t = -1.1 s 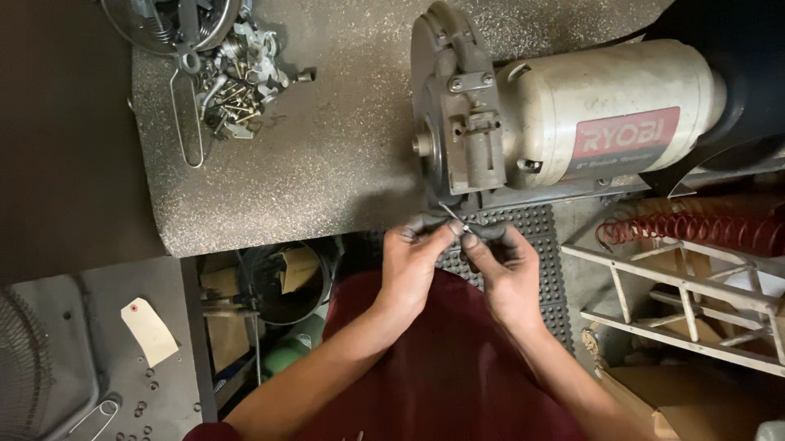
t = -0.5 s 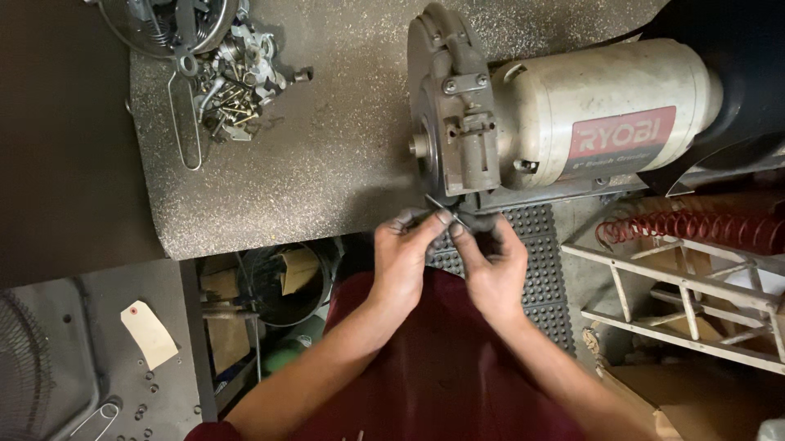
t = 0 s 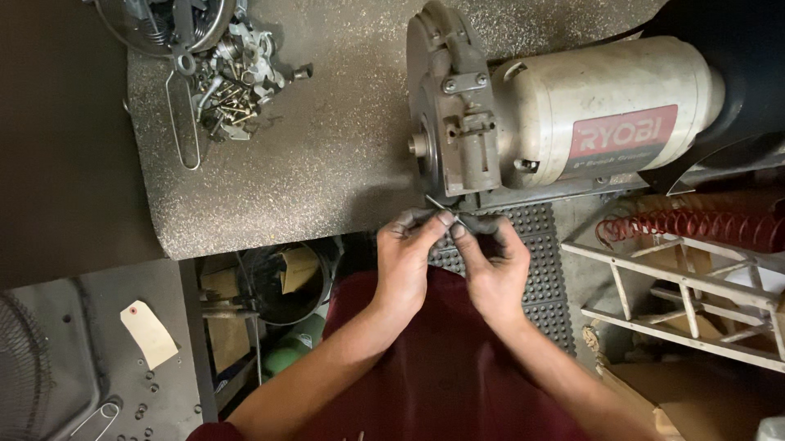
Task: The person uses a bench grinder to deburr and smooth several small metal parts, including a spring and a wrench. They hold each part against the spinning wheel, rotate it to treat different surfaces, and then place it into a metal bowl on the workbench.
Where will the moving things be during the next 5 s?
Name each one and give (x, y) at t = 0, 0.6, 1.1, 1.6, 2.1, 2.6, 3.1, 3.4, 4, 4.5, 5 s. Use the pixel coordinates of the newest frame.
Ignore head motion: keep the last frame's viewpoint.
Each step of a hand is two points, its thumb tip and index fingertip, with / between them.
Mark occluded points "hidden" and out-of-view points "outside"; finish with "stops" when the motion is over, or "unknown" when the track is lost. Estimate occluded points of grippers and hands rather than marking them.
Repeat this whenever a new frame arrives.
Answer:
small metal pin with collar: (449, 213) (453, 215) (454, 218) (449, 214) (459, 223) (447, 213) (457, 226) (461, 225) (453, 228) (451, 230) (468, 248)
left hand: (453, 216)/(447, 217) (455, 218)/(451, 214) (449, 220)/(444, 217) (448, 217)/(443, 215) (460, 223)/(455, 219) (450, 214)/(443, 214) (455, 225)/(452, 223) (457, 222)/(454, 222) (455, 233)/(453, 227) (451, 228)/(452, 225) (462, 246)/(460, 242)
right hand: (459, 227)/(464, 227) (470, 232)/(464, 236) (465, 223)/(456, 236) (464, 222)/(456, 228) (472, 235)/(464, 237) (456, 225)/(455, 227) (462, 236)/(459, 237) (463, 237)/(461, 240) (458, 243)/(457, 247) (456, 243)/(455, 246) (470, 260)/(468, 259)

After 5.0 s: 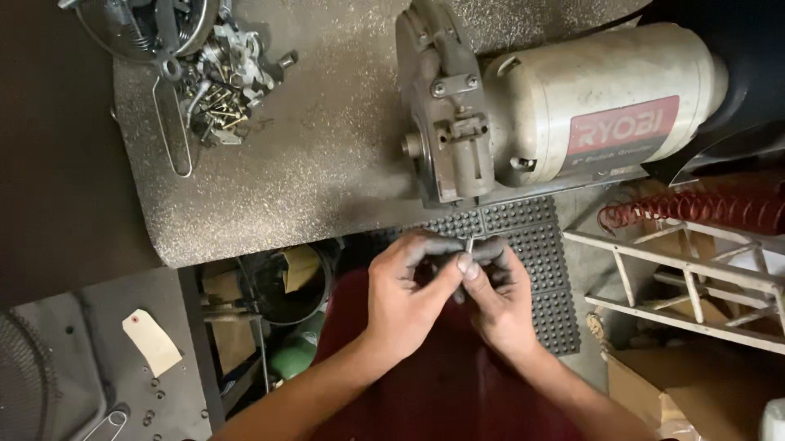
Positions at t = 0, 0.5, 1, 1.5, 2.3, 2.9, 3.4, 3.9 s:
small metal pin with collar: (467, 254) (460, 240) (452, 229) (453, 228) (446, 254) (315, 278) (177, 242) (78, 223)
left hand: (461, 253)/(459, 249) (457, 243)/(455, 240) (450, 222)/(449, 225) (457, 219)/(454, 235) (446, 257)/(433, 258) (283, 287)/(270, 268) (126, 283)/(105, 241) (7, 240)/outside
right hand: (470, 265)/(468, 263) (465, 259)/(442, 274) (470, 249)/(453, 270) (467, 245)/(449, 268) (444, 277)/(433, 293) (322, 283)/(328, 250) (201, 262)/(210, 250) (120, 241)/(135, 219)

